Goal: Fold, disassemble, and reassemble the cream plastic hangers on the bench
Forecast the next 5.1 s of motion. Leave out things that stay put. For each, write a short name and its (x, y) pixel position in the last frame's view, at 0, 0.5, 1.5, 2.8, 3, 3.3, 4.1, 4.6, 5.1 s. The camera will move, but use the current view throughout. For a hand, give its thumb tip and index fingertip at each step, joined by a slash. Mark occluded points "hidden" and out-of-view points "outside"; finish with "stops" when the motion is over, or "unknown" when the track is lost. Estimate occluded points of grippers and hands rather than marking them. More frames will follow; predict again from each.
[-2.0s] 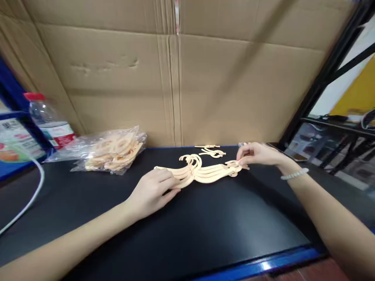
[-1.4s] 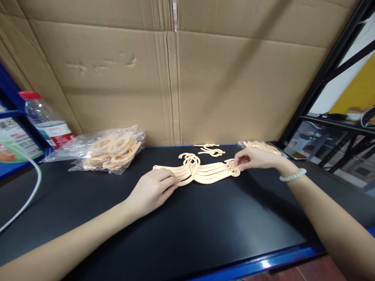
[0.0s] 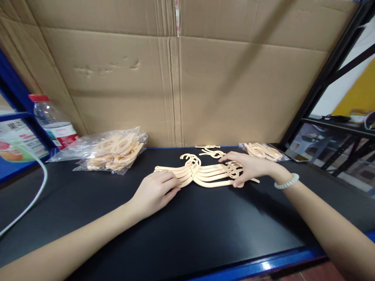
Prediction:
cream plastic folding hanger: (194, 180) (193, 175) (192, 175) (198, 171) stops
cream plastic folding hanger: (194, 176) (193, 171) (192, 170) (198, 168) stops
bunch of cream plastic hangers: (193, 169) (193, 166) (192, 164) (197, 162) stops
left hand: (178, 185)/(180, 188) (173, 182)/(181, 182) (171, 183)/(179, 179) (172, 172)/(175, 160) (169, 168)/(169, 158) (174, 179)/(175, 161) (170, 179)/(178, 167) (191, 219)/(205, 218) (191, 215)/(201, 216)
right hand: (234, 186)/(219, 162) (234, 177)/(224, 167) (240, 150)/(232, 154) (208, 183)/(205, 161) unknown

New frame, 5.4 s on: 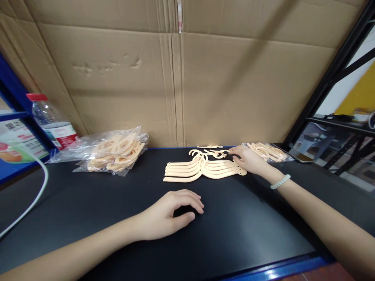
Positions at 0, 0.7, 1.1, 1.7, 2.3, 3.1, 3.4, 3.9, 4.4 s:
cream plastic folding hanger: (203, 173) (203, 173) (203, 173) (202, 173) (201, 167) (208, 163) (214, 158) (219, 158) (219, 161)
cream plastic folding hanger: (203, 169) (203, 169) (203, 169) (200, 169) (200, 163) stops
cream hanger end piece: (217, 151) (219, 145) (193, 170) (180, 178) (180, 177) (165, 173) (160, 171) stops
left hand: (195, 216)/(205, 216) (195, 208)/(203, 208) (193, 196)/(197, 182) (191, 183)/(187, 190) (190, 182)/(188, 189) (185, 177)/(182, 178) (179, 175)/(174, 175) (174, 175)/(169, 177) (173, 177)/(169, 178)
right hand: (234, 155)/(227, 154) (234, 147)/(231, 147) (209, 170)/(209, 169) (207, 183)/(201, 173) (208, 170)/(200, 163) (216, 167)/(219, 168) (219, 162)/(217, 152) (221, 161)/(220, 162) (221, 165)/(219, 165)

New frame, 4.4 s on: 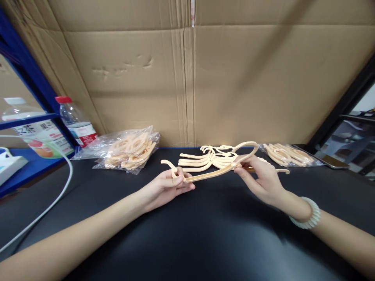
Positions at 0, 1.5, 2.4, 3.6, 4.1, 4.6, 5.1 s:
cream plastic folding hanger: (236, 164) (234, 163) (224, 170) (219, 183) stops
cream hanger end piece: (174, 169) (170, 174) (167, 186) (164, 183) stops
left hand: (185, 179)/(181, 180) (192, 180)/(183, 181) (203, 222)/(218, 199) (204, 221)/(211, 206) (205, 224)/(216, 211) stops
right hand: (237, 167)/(234, 168) (236, 168)/(236, 167) (226, 171)/(225, 171) (222, 184)/(222, 186) (222, 184)/(221, 185) (223, 186)/(221, 186) (227, 190)/(220, 185)

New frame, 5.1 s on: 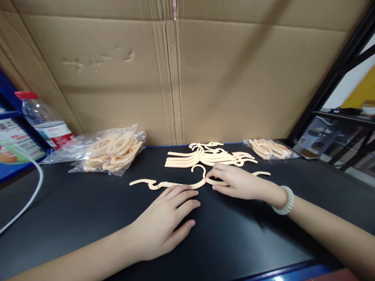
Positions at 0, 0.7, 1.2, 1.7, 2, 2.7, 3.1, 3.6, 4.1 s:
cream plastic folding hanger: (199, 160) (199, 160) (199, 160) (199, 160) (199, 160) (199, 160) (199, 160) (200, 161) (211, 147)
cream hanger end piece: (215, 151) (215, 151) (214, 150) (216, 147) (214, 146) (182, 188) (174, 188) (165, 181) (150, 164)
left hand: (191, 222)/(202, 209) (190, 220)/(202, 208) (191, 224)/(202, 211) (192, 227)/(203, 213) (190, 221)/(201, 212) (189, 195)/(189, 175) (187, 189)/(192, 190) (173, 176)/(173, 193) (172, 172)/(169, 174)
right hand: (213, 186)/(207, 182) (217, 169)/(212, 166) (222, 154)/(220, 155) (226, 152)/(223, 152) (227, 150)/(222, 148) (209, 180)/(194, 181) (207, 185)/(190, 183) (218, 167)/(216, 167) (222, 158)/(223, 156)

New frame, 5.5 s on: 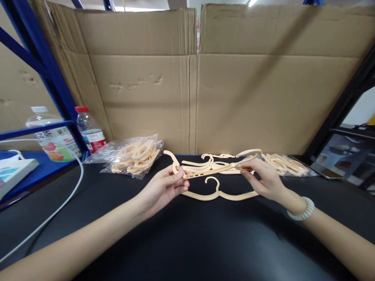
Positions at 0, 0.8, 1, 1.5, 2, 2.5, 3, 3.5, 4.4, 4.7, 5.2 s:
cream plastic folding hanger: (236, 164) (230, 169) (228, 169) (234, 161) (236, 161) (236, 162) (237, 161) (235, 162) (228, 164) (224, 157) (227, 152)
cream hanger end piece: (175, 163) (173, 170) (172, 170) (171, 163) (173, 162) (172, 160) (173, 160) (174, 161) (164, 166) (159, 171) (168, 158)
left hand: (187, 173)/(183, 175) (183, 185)/(177, 180) (181, 188)/(176, 180) (182, 174)/(179, 174) (184, 171)/(183, 170) (182, 168)/(180, 168) (183, 170)/(181, 168) (185, 174)/(181, 172) (181, 176)/(173, 173) (178, 174)/(173, 173) (197, 194)/(195, 196)
right hand: (244, 170)/(238, 169) (240, 174)/(232, 173) (239, 175)/(232, 173) (243, 170)/(236, 168) (245, 167)/(239, 166) (245, 167)/(238, 166) (245, 168)/(238, 167) (245, 169)/(237, 168) (240, 176)/(231, 171) (239, 174)/(231, 169) (237, 168)/(231, 165)

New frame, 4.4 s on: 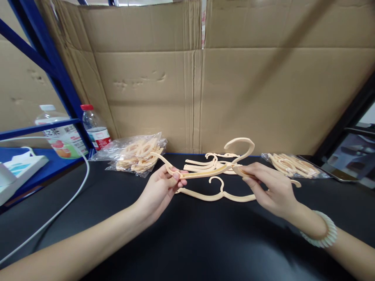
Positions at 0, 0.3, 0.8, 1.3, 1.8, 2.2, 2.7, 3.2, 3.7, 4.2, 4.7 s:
cream plastic folding hanger: (222, 193) (222, 193) (222, 193) (222, 193) (222, 193) (221, 185) stops
cream plastic folding hanger: (234, 164) (229, 156) (233, 151) (216, 178) (224, 192) (223, 188) stops
cream hanger end piece: hidden (170, 185) (170, 185) (170, 185) (170, 185) (172, 183) (175, 179) (171, 177) (174, 175) (168, 180) (172, 180)
cream hanger end piece: (168, 165) (163, 169) (171, 157) (161, 199) (168, 197) (168, 192) (171, 187) (163, 184) (162, 186) (161, 188) (168, 188)
left hand: (184, 175)/(177, 173) (181, 174)/(176, 173) (201, 194)/(199, 197) (205, 234)/(219, 220) (208, 234)/(218, 219) (208, 231)/(215, 202) (209, 231)/(212, 200) (190, 191)/(197, 187) (190, 193)/(197, 189) (194, 199)/(203, 189) (199, 207)/(214, 198)
right hand: (246, 177)/(237, 172) (246, 175)/(237, 169) (243, 169)/(237, 165) (233, 190)/(230, 194) (245, 205)/(245, 207) (246, 198)/(237, 193) (247, 193)/(239, 192) stops

